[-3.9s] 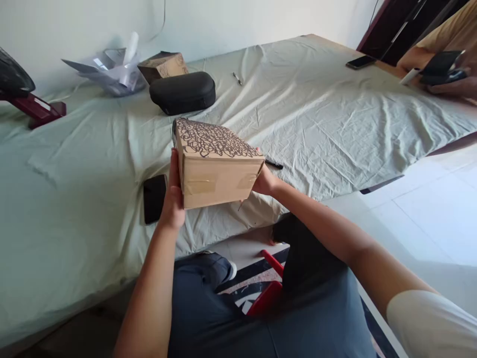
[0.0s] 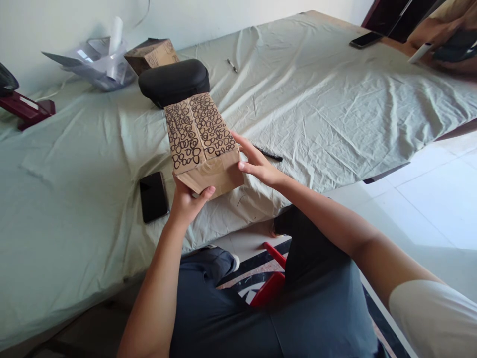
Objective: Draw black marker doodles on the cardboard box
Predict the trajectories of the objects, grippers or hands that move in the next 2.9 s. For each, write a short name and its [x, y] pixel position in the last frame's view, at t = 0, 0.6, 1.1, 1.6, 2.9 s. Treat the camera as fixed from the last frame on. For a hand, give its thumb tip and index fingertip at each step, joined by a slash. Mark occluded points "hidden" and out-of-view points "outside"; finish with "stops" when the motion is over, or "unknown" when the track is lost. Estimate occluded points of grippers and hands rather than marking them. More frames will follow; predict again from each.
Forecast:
doodled cardboard box: [203, 146] [198, 138] [198, 134] [206, 142] [201, 151]
left hand: [213, 188]/[191, 164] [212, 181]/[156, 156] [183, 192]/[177, 172] [206, 194]/[197, 181] unknown
right hand: [237, 166]/[224, 133] [236, 146]/[228, 132] [240, 159]/[229, 124] [239, 183]/[216, 143] [237, 174]/[215, 152]

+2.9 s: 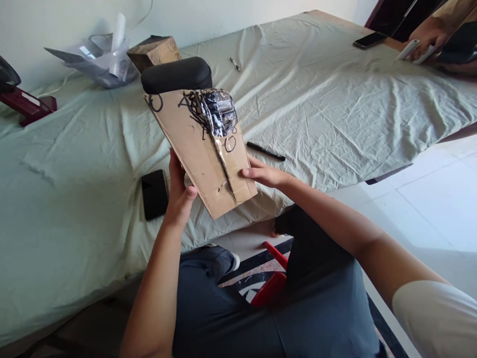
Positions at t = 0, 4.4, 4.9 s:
right hand: [241, 172]/[218, 150] [246, 158]/[223, 154] [246, 151]/[236, 140]

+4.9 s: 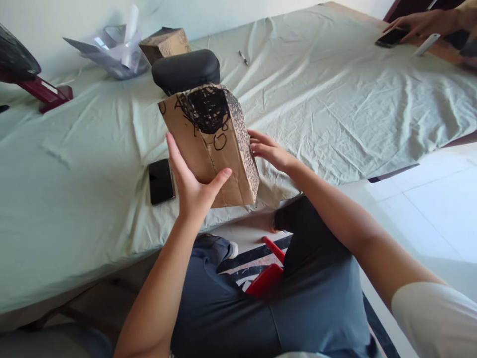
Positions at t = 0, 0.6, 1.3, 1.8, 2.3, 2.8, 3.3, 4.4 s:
doodled cardboard box: [212, 145] [229, 150] [231, 146] [231, 146] [236, 149] [238, 153] [237, 151] [230, 147]
black marker: hidden hidden [283, 151] [282, 149] [347, 11] [275, 111] [286, 103] [312, 134]
left hand: [232, 174]/[169, 129] [251, 178]/[191, 128] [251, 174]/[195, 121] [252, 175]/[196, 123] [256, 177]/[198, 128] [262, 174]/[206, 127] [258, 173]/[205, 130] [244, 171]/[233, 144]
right hand: [250, 143]/[241, 133] [255, 142]/[253, 144] [277, 158]/[268, 128] [268, 127]/[262, 120] outside/[279, 52] [222, 105]/[222, 106] [240, 93]/[246, 105] [289, 123]/[290, 133]

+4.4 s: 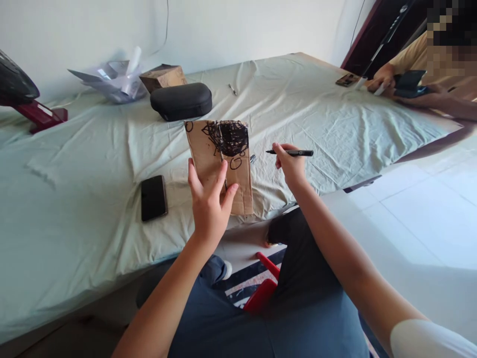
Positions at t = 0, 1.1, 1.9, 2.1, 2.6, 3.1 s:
doodled cardboard box: [221, 164] [197, 147] stops
black marker: [291, 152] [248, 180] [250, 170] [250, 168] [260, 158] [259, 159]
left hand: [233, 185]/[223, 162] [219, 186]/[187, 156] stops
right hand: [271, 144]/[273, 151] [245, 183]/[241, 174] [238, 181]/[247, 165] [236, 181]/[251, 157] [253, 173]/[256, 159] [251, 176]/[258, 141]

